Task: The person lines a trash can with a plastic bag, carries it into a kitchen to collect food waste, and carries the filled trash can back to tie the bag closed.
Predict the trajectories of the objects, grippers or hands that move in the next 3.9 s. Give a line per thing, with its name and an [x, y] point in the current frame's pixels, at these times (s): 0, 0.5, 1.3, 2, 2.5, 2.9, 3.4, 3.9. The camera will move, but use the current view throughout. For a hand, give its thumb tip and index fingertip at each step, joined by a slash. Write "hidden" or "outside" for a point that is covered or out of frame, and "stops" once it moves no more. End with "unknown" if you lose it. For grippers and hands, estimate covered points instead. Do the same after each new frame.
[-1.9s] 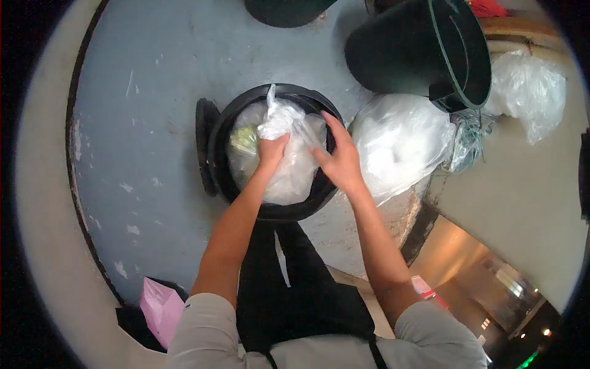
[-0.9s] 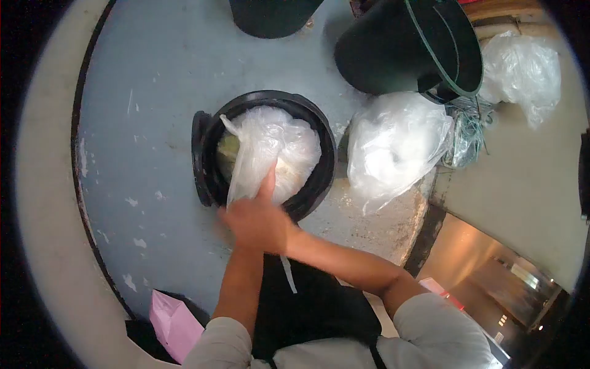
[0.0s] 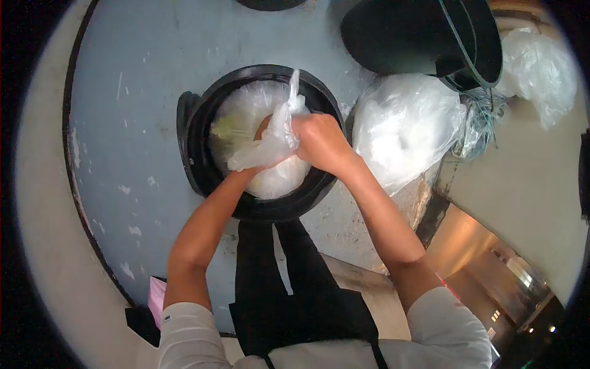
left hand: [290, 146]/[283, 120] [285, 128]/[279, 119] [290, 136]/[283, 120] [294, 158]/[290, 127] [288, 147]/[284, 139] [286, 145]/[284, 141] [296, 149]/[293, 138] [286, 148]/[285, 136]
right hand: [295, 142]/[290, 126] [286, 164]/[329, 109] [314, 131]/[314, 112] [303, 136]/[315, 143] [265, 184]/[261, 185] [251, 187]/[238, 181] [234, 160]/[234, 158] [244, 154]/[243, 152]

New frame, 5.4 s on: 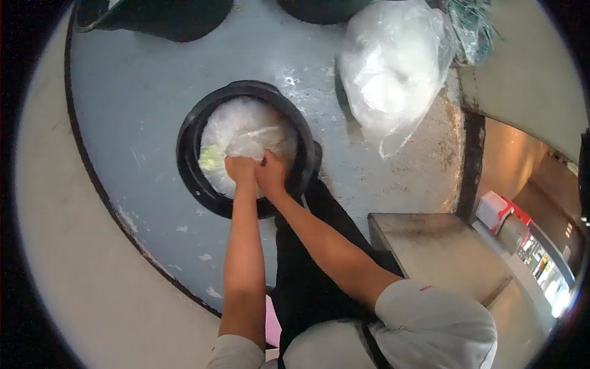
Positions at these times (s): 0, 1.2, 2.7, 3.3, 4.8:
right hand: [255, 161]/[261, 153] [262, 156]/[266, 146] [255, 151]/[254, 142] [255, 150]/[256, 140] [250, 156]/[253, 150]

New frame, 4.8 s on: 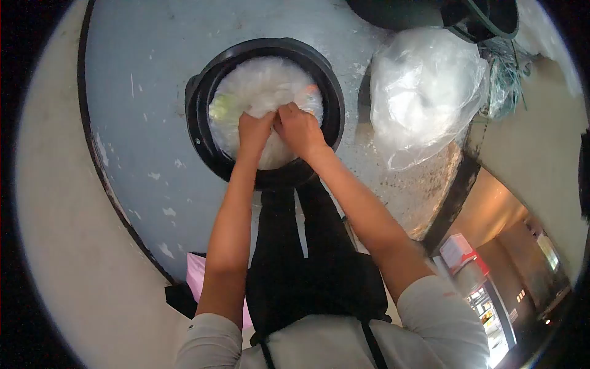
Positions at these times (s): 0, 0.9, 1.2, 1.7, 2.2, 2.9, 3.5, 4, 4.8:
translucent plastic bag of food waste: [265, 109] [260, 109] [255, 111] [246, 114] [236, 116] [232, 110] [230, 110] [245, 118] [248, 136]
black trash can with lid: [266, 113] [266, 113] [266, 113] [266, 113] [266, 113] [266, 113] [266, 113] [272, 122] [280, 127]
left hand: [273, 113]/[266, 109] [267, 118]/[255, 110] [273, 130]/[254, 127] [274, 119]/[278, 123] [272, 118]/[275, 127] [284, 138]/[291, 142] [248, 135]/[252, 141] [201, 88]/[194, 75] [201, 101]/[190, 93]
right hand: [278, 121]/[284, 116] [276, 127]/[281, 130] [281, 129]/[292, 127] [277, 150]/[273, 152] [270, 147]/[265, 156] [281, 155]/[276, 155] [247, 125]/[247, 102] [257, 129]/[272, 106] [285, 162]/[291, 137]

